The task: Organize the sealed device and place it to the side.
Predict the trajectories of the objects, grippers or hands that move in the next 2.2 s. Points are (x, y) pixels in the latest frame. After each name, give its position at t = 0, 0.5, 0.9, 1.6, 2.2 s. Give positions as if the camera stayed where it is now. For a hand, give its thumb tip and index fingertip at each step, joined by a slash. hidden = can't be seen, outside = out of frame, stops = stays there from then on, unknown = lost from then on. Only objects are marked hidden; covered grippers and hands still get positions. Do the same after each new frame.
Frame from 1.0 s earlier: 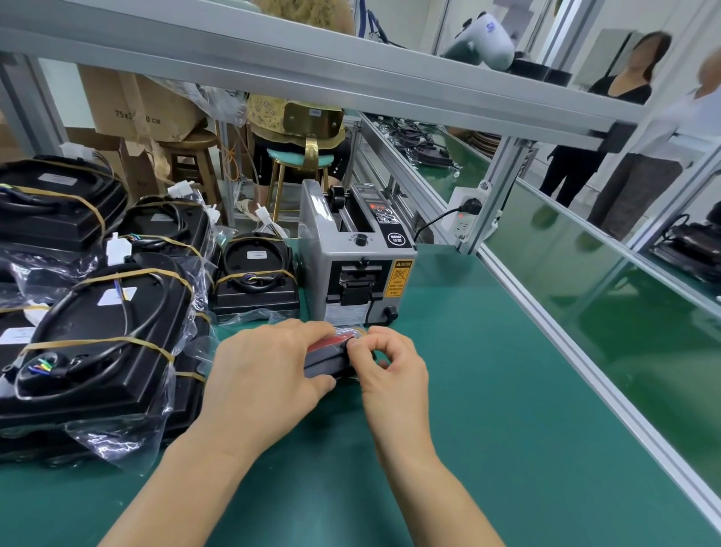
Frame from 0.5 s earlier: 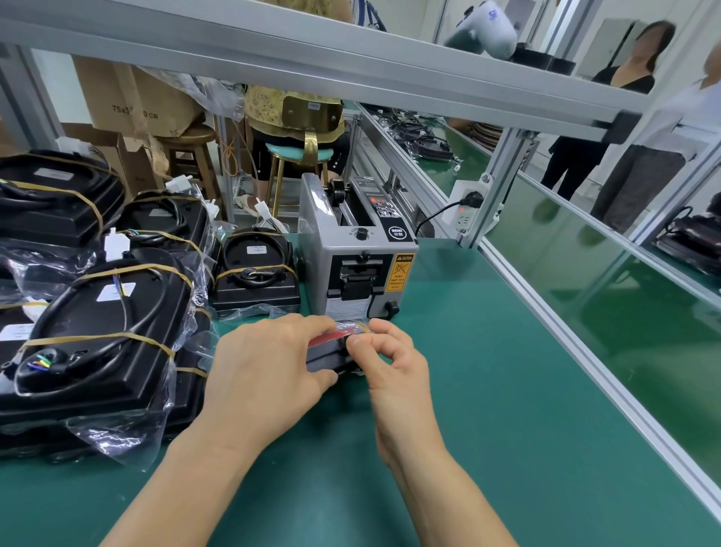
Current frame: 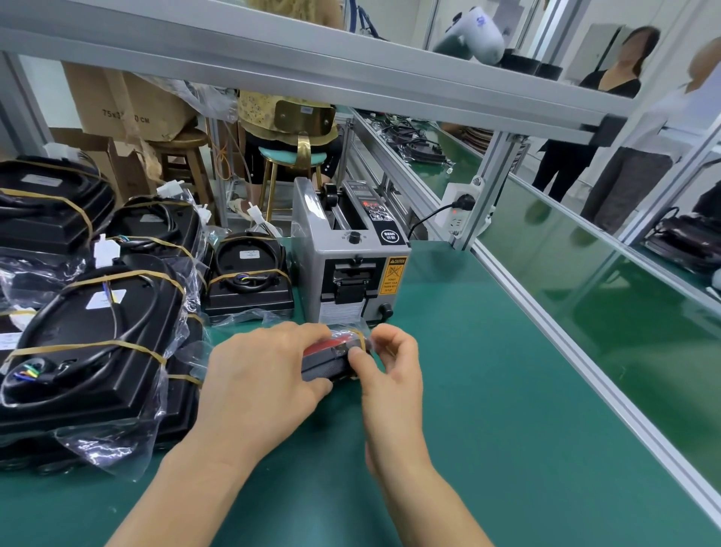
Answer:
bagged black device with coiled cable and rubber bands: (319, 358) (318, 342) (339, 397) (328, 380) (246, 284)
left hand: (331, 376)/(334, 327) (312, 378)/(318, 312) (303, 436)/(296, 339) (276, 363)/(271, 306) (203, 268)/(185, 230)
right hand: (341, 346)/(361, 329) (369, 330)/(380, 311) (390, 411)/(406, 329) (357, 354)/(382, 280) (261, 293)/(281, 248)

